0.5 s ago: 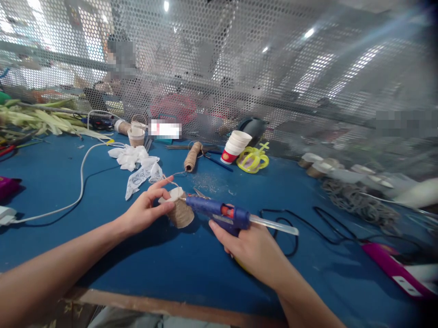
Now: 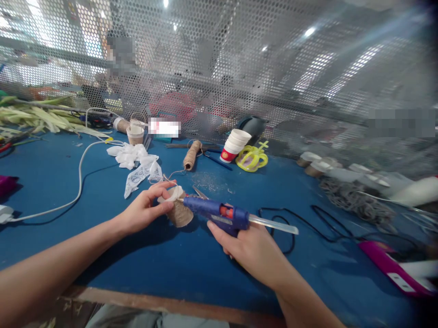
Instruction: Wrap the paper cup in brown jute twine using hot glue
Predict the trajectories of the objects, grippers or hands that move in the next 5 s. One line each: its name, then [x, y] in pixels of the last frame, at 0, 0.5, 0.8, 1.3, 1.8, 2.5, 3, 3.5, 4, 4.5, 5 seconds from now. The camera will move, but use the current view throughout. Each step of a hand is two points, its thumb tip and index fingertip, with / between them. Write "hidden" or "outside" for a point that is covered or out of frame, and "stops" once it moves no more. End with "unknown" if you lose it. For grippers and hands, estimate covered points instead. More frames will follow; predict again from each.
blue hot glue gun: [221, 213] [223, 207] [223, 210] [224, 207] [224, 207] [225, 202] [225, 203] [222, 212] [224, 201] [224, 201] [222, 210]
right hand: [214, 217]/[209, 225] [214, 218]/[220, 235] [213, 220]/[225, 240] [213, 218]/[229, 242] [213, 217]/[230, 240] [213, 213]/[220, 224] [214, 214]/[221, 226] [210, 223]/[231, 251] [213, 213]/[223, 227] [213, 213]/[223, 225] [210, 222]/[226, 242]

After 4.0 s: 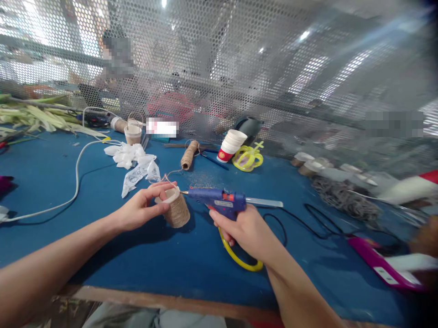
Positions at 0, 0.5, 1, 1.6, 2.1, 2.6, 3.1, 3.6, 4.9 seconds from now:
twine-wrapped paper cup: [176, 208] [176, 208] [176, 210] [176, 208] [175, 208] [175, 208] [178, 216] [178, 220] [182, 230]
blue hot glue gun: [220, 200] [220, 199] [218, 208] [220, 199] [222, 191] [219, 180] [221, 184] stops
strand of brown jute twine: [168, 177] [168, 176] [168, 177] [168, 176] [167, 176] [167, 175] [169, 178] [187, 190] [187, 188]
left hand: [172, 204]/[165, 209] [172, 205]/[165, 210] [172, 204]/[165, 208] [173, 204]/[165, 209] [172, 204]/[164, 207] [171, 203]/[163, 208] [173, 211]/[167, 214] [173, 207]/[167, 211] [164, 212]/[170, 216]
right hand: [210, 211]/[219, 225] [210, 211]/[219, 223] [207, 220]/[222, 239] [210, 211]/[218, 224] [211, 202]/[212, 207] [213, 179]/[218, 190] [188, 175]/[184, 188] [193, 187]/[197, 194] [195, 197]/[200, 206]

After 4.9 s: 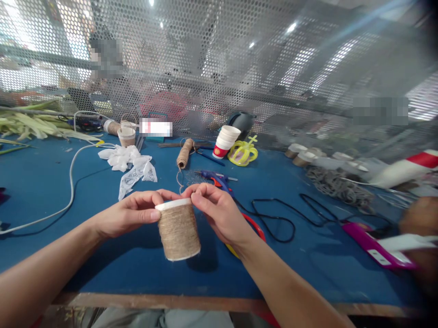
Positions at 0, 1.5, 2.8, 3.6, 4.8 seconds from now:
twine-wrapped paper cup: [179, 230] [174, 224] [171, 228] [175, 238] [174, 209]
blue hot glue gun: [216, 179] [216, 179] [216, 179] [216, 179] [219, 165]
strand of brown jute twine: [182, 187] [183, 187] [182, 188] [185, 199] [161, 186]
left hand: [160, 213]/[166, 216] [165, 220]/[168, 209] [174, 221]/[172, 216] [175, 225]/[169, 225] [170, 206]/[163, 208]
right hand: [191, 195]/[197, 204] [184, 206]/[196, 208] [178, 211]/[186, 217] [186, 188]/[189, 189] [214, 180]/[214, 176]

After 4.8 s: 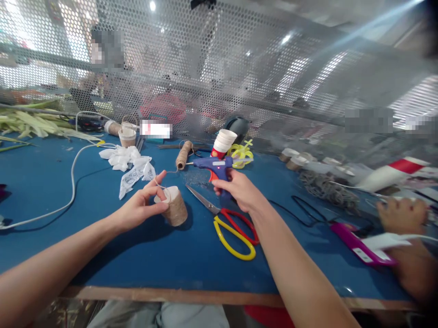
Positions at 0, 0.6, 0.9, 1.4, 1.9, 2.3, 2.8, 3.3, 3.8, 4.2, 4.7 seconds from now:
blue hot glue gun: [216, 167] [211, 196] [209, 199] [208, 199] [209, 197] stops
strand of brown jute twine: [162, 185] [165, 174] stops
right hand: [212, 180]/[212, 177] [204, 208]/[198, 206] [202, 210]/[194, 207] [201, 209]/[197, 211] [202, 208]/[198, 211] [203, 203]/[200, 206] [204, 205]/[201, 207] [203, 208]/[198, 208] [203, 207]/[197, 208] [205, 202]/[205, 209] [204, 206]/[205, 214]

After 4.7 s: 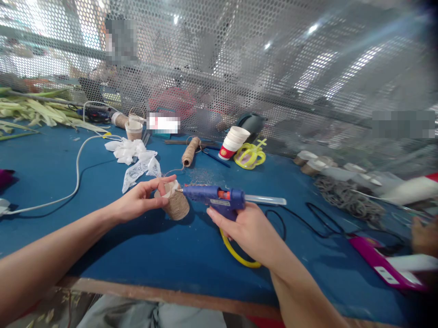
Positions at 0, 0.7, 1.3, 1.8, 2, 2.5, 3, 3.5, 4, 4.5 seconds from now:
twine-wrapped paper cup: [176, 201] [176, 202] [176, 201] [176, 201] [176, 201] [176, 202] [176, 202] [175, 205] [177, 210] [176, 214]
blue hot glue gun: [218, 196] [213, 202] [217, 190] [219, 192] [218, 191] [216, 200] [218, 190] [229, 174] [222, 184] [222, 184]
strand of brown jute twine: [169, 171] [169, 172] [170, 171] [170, 171] [170, 171] [170, 172] [170, 172] [171, 172] [167, 173] [174, 181]
left hand: [170, 199]/[163, 201] [170, 198]/[163, 201] [170, 199]/[163, 201] [170, 200]/[163, 202] [170, 201]/[163, 202] [171, 199]/[162, 202] [170, 201]/[163, 202] [171, 201]/[162, 203] [172, 208]/[166, 206] [171, 210]/[166, 210]
right hand: [210, 207]/[210, 215] [207, 213]/[200, 214] [210, 202]/[210, 210] [210, 204]/[212, 212] [209, 204]/[211, 211] [208, 210]/[205, 214] [210, 202]/[216, 214] [223, 177]/[227, 187] [208, 177]/[209, 180] [173, 190]/[173, 195]

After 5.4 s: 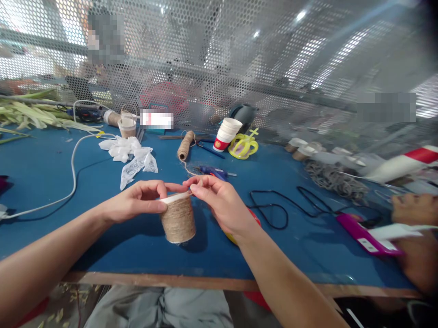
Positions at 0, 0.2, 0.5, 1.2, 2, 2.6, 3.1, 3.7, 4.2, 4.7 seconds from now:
twine-wrapped paper cup: [178, 218] [177, 219] [177, 217] [176, 222] [175, 213] [171, 212] [171, 212] [172, 213] [176, 212] [184, 244]
strand of brown jute twine: [190, 189] [189, 189] [189, 186] [192, 182] [192, 175] [187, 176] [187, 176] [186, 178] [184, 181] [171, 202]
left hand: [168, 205]/[163, 207] [167, 205]/[164, 207] [167, 204]/[162, 206] [157, 205]/[156, 205] [162, 207]/[165, 197] [174, 205]/[167, 206] [173, 201]/[169, 202] [171, 206]/[169, 206] [174, 210]/[171, 214] [180, 242]/[175, 238]
right hand: [190, 187]/[197, 193] [189, 187]/[197, 193] [189, 188]/[196, 194] [190, 188]/[198, 196] [189, 190]/[202, 196] [181, 195]/[191, 201] [181, 194]/[193, 199] [180, 199]/[188, 204] [183, 183]/[183, 185] [144, 188]/[152, 196]

